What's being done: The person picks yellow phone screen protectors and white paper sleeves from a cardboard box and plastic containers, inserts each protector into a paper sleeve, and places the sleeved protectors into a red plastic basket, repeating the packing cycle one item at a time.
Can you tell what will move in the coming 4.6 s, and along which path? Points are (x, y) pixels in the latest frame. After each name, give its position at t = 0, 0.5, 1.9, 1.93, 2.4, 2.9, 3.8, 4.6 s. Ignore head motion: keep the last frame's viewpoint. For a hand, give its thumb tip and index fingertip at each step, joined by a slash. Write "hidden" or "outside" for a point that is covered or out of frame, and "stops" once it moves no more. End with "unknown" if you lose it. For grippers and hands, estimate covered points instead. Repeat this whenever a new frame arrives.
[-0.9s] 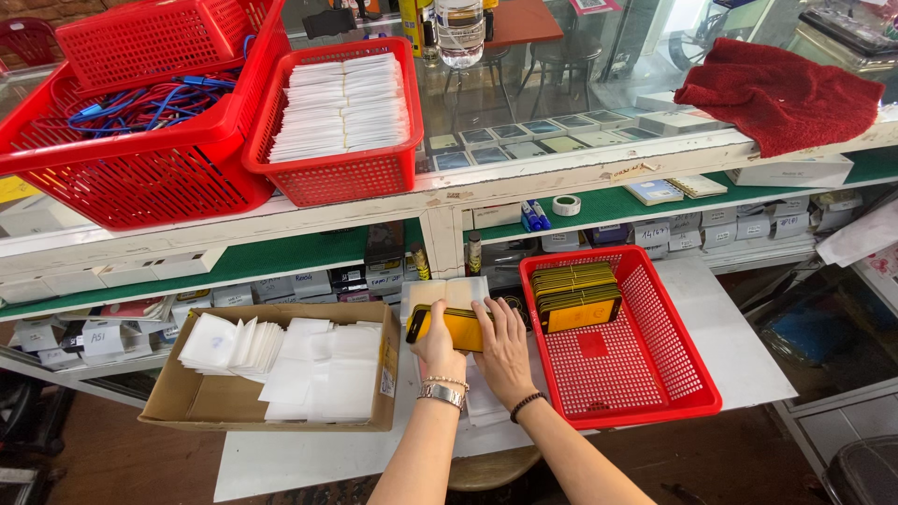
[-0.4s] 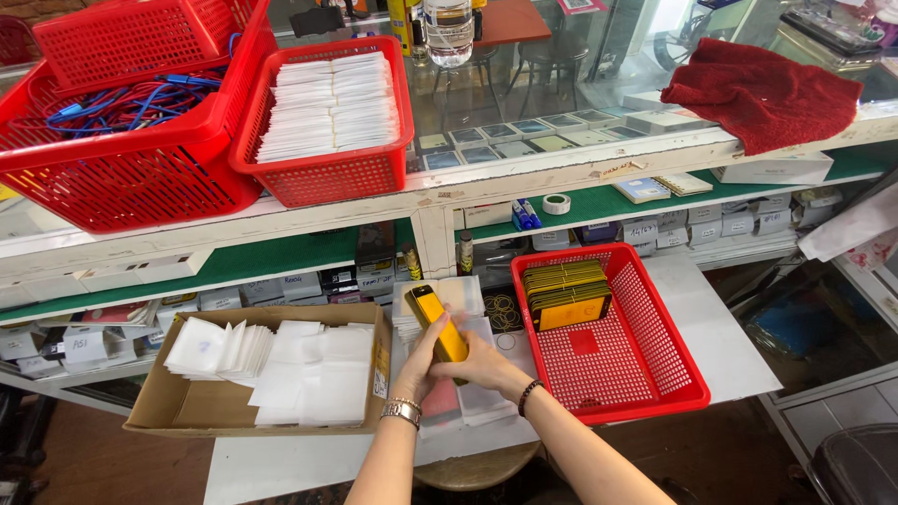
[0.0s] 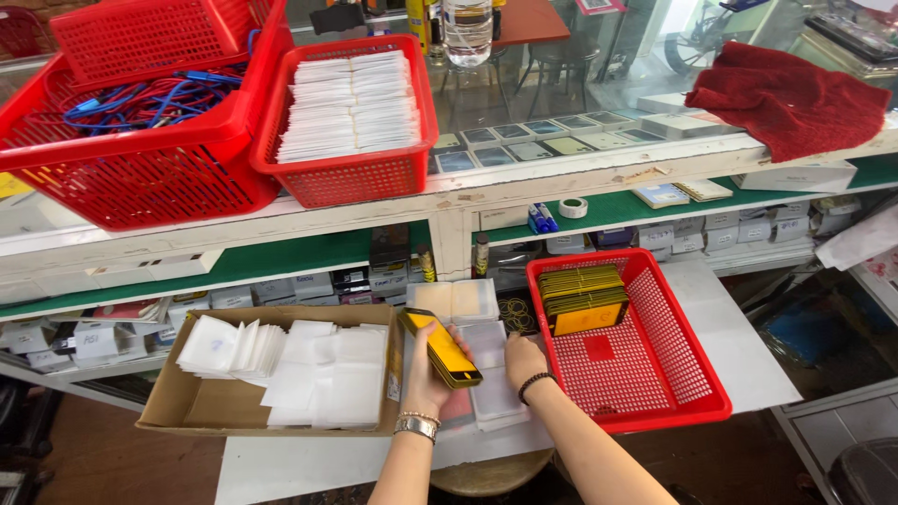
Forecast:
stack of yellow screen protectors: (443, 349) (439, 361) (441, 354) (442, 355) (511, 338) (589, 327) (582, 331) (593, 329)
thin rubber band: hidden hidden (485, 317) (488, 316) (511, 335) hidden hidden (598, 328)
left hand: (432, 321)/(452, 327) (435, 340)/(458, 343) (448, 342)/(461, 332) (449, 345)/(463, 333) (537, 349)/(509, 293) (557, 355)/(531, 312) (550, 366)/(539, 343) (419, 372)/(393, 369)
right hand: (512, 340)/(514, 331) (519, 367)/(525, 348) (481, 324)/(481, 340) (484, 321)/(484, 337) (512, 312)/(508, 302) (604, 292)/(600, 303) (606, 289)/(621, 287) (475, 284)/(497, 265)

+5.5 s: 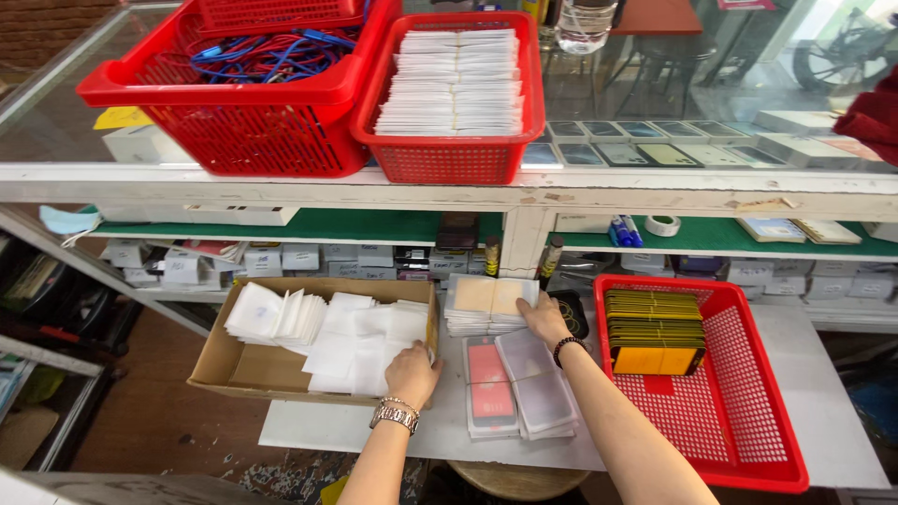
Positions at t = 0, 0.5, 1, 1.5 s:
left hand: (437, 355)/(421, 344) (512, 366)/(488, 328) (522, 381)/(479, 339) (492, 355)/(456, 329)
right hand: (513, 291)/(536, 284) (527, 317)/(538, 309) (518, 328)/(534, 315) (516, 352)/(552, 345)

